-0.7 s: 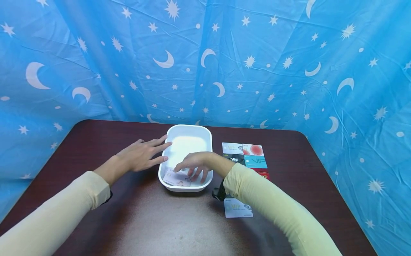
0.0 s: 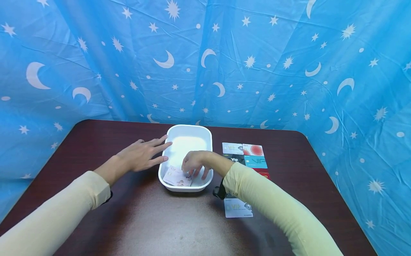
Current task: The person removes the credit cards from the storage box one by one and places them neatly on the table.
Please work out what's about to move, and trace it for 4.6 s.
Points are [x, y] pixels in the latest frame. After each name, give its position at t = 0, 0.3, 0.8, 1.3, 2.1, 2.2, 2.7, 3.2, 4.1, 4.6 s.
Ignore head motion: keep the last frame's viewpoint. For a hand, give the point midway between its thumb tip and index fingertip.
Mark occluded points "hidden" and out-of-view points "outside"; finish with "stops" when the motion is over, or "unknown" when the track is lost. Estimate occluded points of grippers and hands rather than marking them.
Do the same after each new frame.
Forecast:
pale pink VIP card: [178, 177] [178, 177] [180, 173] [196, 159] [239, 165] [244, 170] [259, 189] [268, 200] [268, 206] [267, 206]
right hand: [178, 172] [180, 174] [183, 170] [198, 156] [239, 158] [243, 163] [256, 182] [265, 193] [265, 197] [265, 197]

